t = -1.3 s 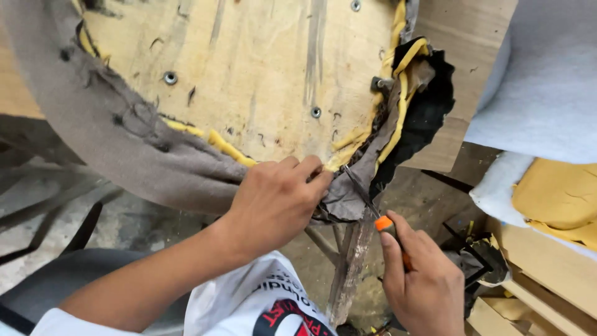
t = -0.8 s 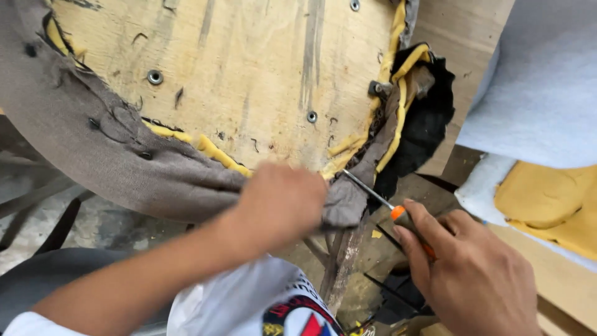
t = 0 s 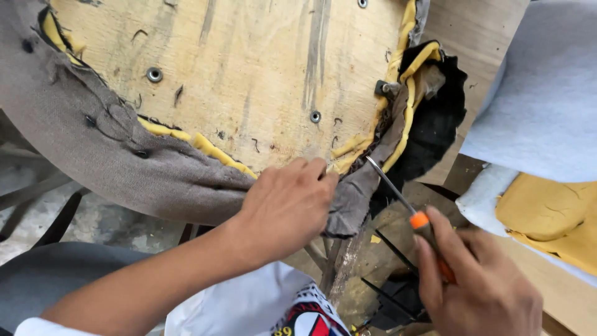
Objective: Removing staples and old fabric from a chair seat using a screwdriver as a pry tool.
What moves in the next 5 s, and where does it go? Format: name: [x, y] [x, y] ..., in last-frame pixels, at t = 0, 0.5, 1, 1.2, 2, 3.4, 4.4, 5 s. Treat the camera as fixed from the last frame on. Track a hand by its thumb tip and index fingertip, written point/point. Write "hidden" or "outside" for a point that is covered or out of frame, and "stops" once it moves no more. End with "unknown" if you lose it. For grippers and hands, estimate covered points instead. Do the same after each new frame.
screwdriver with orange and black handle: [418, 219] [406, 226] [397, 221] [397, 223] [371, 243] [377, 232] [383, 224] [416, 211]
left hand: [329, 193]/[318, 198] [342, 196]/[337, 202] [349, 198]/[335, 219] [348, 198]/[331, 221] [353, 216]/[337, 229] [351, 206]/[330, 233] [328, 202]/[325, 185] [384, 226]/[350, 175]
right hand: [421, 231]/[430, 205] [419, 250]/[414, 205] [408, 245]/[404, 207] [403, 241]/[406, 205] [371, 253]/[376, 232] [378, 245]/[381, 254] [393, 240]/[398, 218] [428, 229]/[432, 200]

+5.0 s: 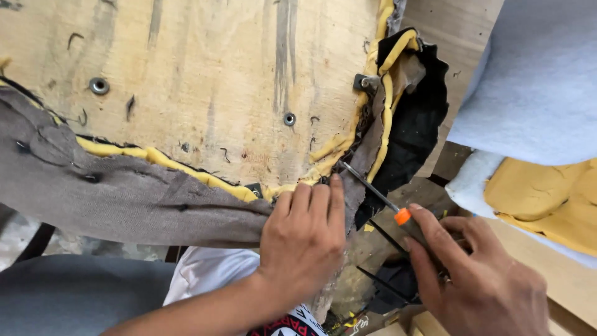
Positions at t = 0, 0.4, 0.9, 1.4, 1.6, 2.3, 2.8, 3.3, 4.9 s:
screwdriver with orange and black handle: [402, 217] [401, 218] [409, 223] [409, 210] [467, 199] [428, 129] hidden hidden hidden
plywood chair seat with grey fabric cover: [193, 89] [198, 93] [209, 93] [199, 88] [198, 86] [206, 89] [209, 87] [207, 88] [186, 98]
left hand: [370, 234]/[331, 182] [350, 196]/[341, 206] [350, 196]/[346, 200] [345, 188]/[352, 165] [348, 194]/[352, 180] [331, 191]/[336, 174] [319, 192]/[324, 181] [337, 210]/[331, 205] outside
right hand: [416, 235]/[418, 205] [441, 237]/[410, 211] [410, 243]/[413, 211] [417, 232]/[419, 202] [435, 210]/[438, 208] [376, 151]/[380, 138] [347, 161]/[413, 143] [353, 168]/[372, 147] [334, 155]/[333, 132]

